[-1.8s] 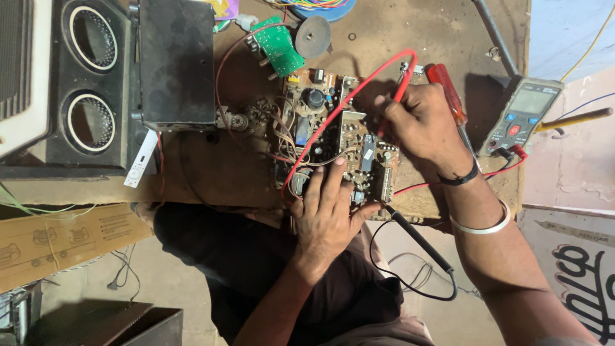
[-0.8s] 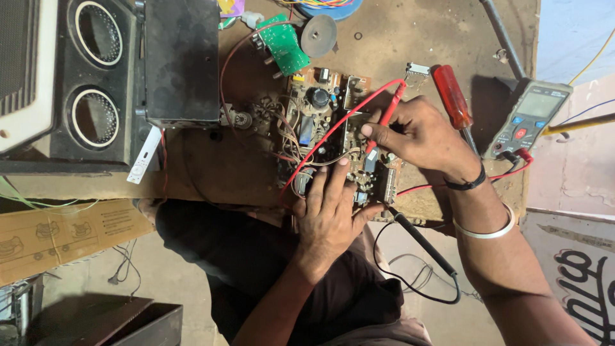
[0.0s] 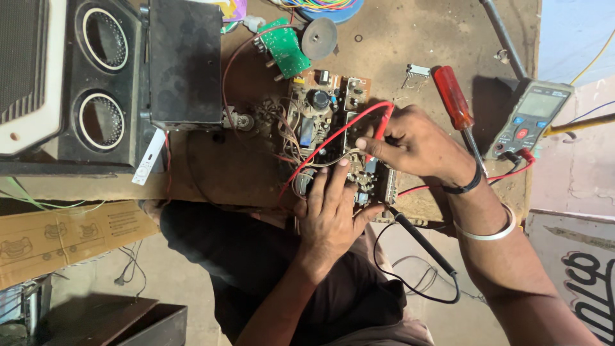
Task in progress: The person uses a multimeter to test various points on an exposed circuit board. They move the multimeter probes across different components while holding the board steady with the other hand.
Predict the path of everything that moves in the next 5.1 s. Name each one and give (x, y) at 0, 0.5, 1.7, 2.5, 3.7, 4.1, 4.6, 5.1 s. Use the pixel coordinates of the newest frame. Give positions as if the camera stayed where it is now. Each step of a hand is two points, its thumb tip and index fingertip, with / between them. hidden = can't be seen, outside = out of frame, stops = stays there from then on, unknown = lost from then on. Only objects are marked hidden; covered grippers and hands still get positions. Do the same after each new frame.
red multimeter probe: (380, 132) (393, 114) (399, 104) (400, 99) (401, 101) (401, 100) (402, 103) (408, 96)
right hand: (362, 146)/(376, 146) (370, 125)/(366, 111) (380, 107)/(371, 94) (381, 102)/(378, 107) (379, 101)/(381, 113) (379, 103)/(385, 116) (381, 103)/(391, 118) (385, 109)/(390, 99)

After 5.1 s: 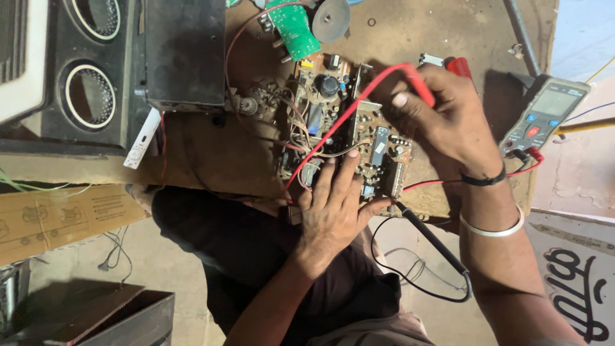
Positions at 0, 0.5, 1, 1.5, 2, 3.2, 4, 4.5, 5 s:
red multimeter probe: (419, 87) (405, 107) (409, 107) (404, 110) (434, 103) (419, 109) (444, 102) (473, 104) (469, 62)
right hand: (393, 99)/(399, 89) (377, 135)/(392, 112) (383, 130)/(399, 120) (381, 128)/(395, 116) (412, 95)/(388, 102) (381, 109)/(403, 120) (414, 82)/(416, 106) (467, 92)/(445, 73) (439, 81)/(442, 74)

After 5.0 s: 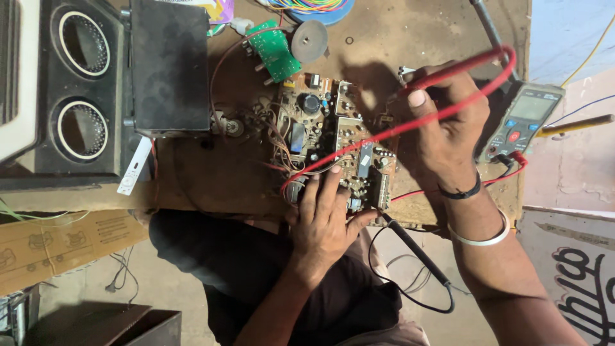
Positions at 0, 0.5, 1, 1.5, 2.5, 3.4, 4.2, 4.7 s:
red multimeter probe: (444, 74) (433, 89) (402, 82) (402, 84) (387, 94) (403, 117) (398, 124) (401, 123)
right hand: (416, 93)/(419, 87) (403, 112)/(403, 114) (391, 107)/(391, 109) (386, 107)/(387, 94) (379, 122)/(379, 123) (376, 132)/(385, 124) (379, 136)/(385, 130) (377, 136)/(383, 131)

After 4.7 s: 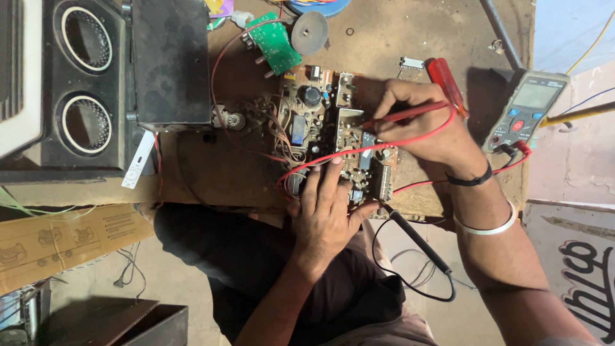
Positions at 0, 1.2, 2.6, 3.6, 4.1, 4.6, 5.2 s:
red multimeter probe: (404, 114) (399, 122) (417, 116) (390, 140) stops
right hand: (380, 127)/(385, 122) (374, 138)/(380, 129) (388, 134)/(403, 134) (373, 161)/(382, 151) (375, 161)/(385, 152) (372, 159)/(380, 151) (366, 162)/(377, 151)

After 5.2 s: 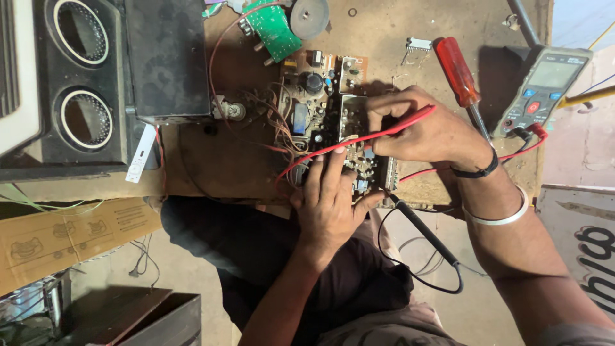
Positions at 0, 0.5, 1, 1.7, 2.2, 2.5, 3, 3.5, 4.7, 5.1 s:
red multimeter probe: (398, 129) (406, 137) (399, 126) (378, 120) (379, 117) (386, 109) (388, 113) (394, 116) (372, 101) (376, 100)
right hand: (371, 150)/(384, 138) (379, 156)/(379, 138) (373, 145)/(377, 136) (357, 146)/(361, 137) (359, 141)/(360, 127) (363, 131)/(364, 120) (364, 135)/(364, 124) (377, 137)/(369, 125) (356, 129)/(361, 119) (361, 131)/(359, 124)

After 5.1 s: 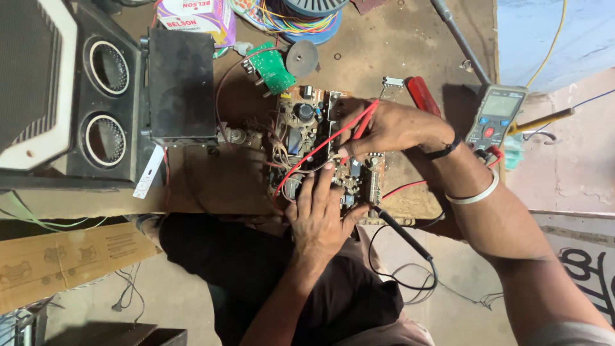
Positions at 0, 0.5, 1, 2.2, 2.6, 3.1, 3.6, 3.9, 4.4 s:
red multimeter probe: (359, 130) (363, 140) (352, 119) (389, 118) (395, 108) (381, 129) (362, 110) (351, 116) (350, 112)
right hand: (347, 156)/(345, 150) (346, 162)/(349, 153) (345, 146)/(352, 139) (374, 123)/(377, 123) (380, 111)/(381, 115) (364, 123)/(376, 119) (345, 117)/(361, 119) (341, 126)/(356, 126) (342, 120)/(355, 117)

